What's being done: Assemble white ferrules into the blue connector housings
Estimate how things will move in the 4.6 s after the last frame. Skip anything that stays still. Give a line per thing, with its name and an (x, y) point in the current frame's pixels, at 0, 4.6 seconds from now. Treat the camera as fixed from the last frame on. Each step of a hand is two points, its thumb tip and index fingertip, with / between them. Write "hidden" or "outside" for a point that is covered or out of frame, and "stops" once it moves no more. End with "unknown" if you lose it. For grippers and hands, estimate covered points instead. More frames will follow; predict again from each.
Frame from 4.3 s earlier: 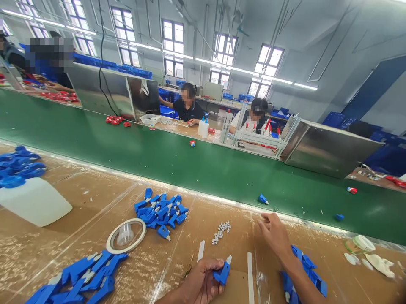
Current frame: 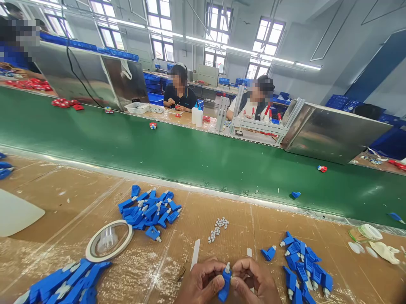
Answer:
left hand: (225, 280)/(232, 287) (214, 272)/(208, 271)

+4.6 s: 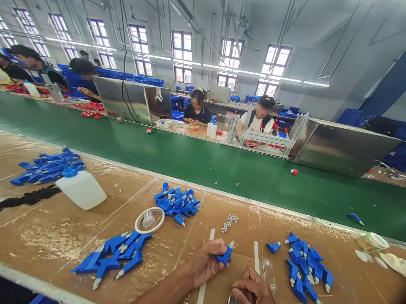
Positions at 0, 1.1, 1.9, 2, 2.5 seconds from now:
blue connector housing with white tip: (226, 254) (231, 261) (231, 263) (230, 263) (209, 227)
left hand: (227, 250)/(222, 251) (234, 252)/(230, 265) (235, 254)/(233, 266) (234, 253)/(232, 266) (210, 223)/(211, 223)

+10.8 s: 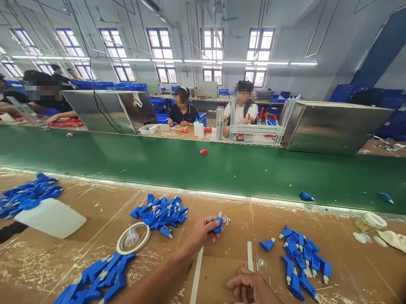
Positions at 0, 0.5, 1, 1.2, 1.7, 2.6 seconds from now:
blue connector housing with white tip: (218, 224) (213, 245) (220, 260) (221, 262) (219, 261) (200, 231)
thin wooden stick: hidden hidden (235, 280) (236, 257) (233, 256) hidden
left hand: (223, 217)/(223, 226) (220, 239)/(220, 244) (224, 252)/(230, 257) (226, 254)/(230, 263) (225, 256)/(226, 267) (205, 230)/(209, 226)
right hand: outside/(225, 293) outside (241, 268)/(239, 275) (243, 252)/(241, 258) (237, 252)/(235, 259) unknown

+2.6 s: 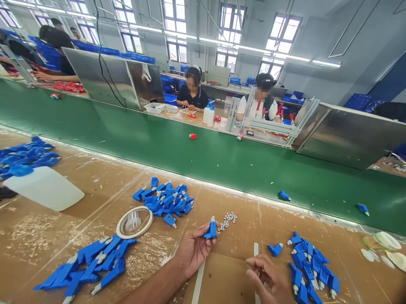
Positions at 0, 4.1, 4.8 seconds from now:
blue connector housing with white tip: (211, 230) (230, 253) hidden
left hand: (212, 227)/(217, 224) (228, 261)/(231, 265) (206, 176)/(203, 177)

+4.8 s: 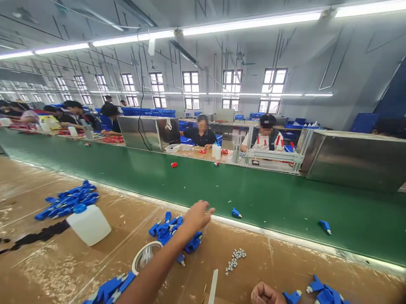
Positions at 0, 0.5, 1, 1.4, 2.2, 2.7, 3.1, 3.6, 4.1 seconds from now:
blue connector housing with white tip: (236, 213) (232, 213) (227, 282) outside outside outside (210, 262) (209, 259) (210, 263)
left hand: (211, 209)/(209, 210) (234, 217)/(231, 214) (235, 272)/(231, 280) (239, 298)/(241, 296) outside outside (218, 260)/(217, 261) (219, 258)/(219, 261) (221, 262)/(222, 266)

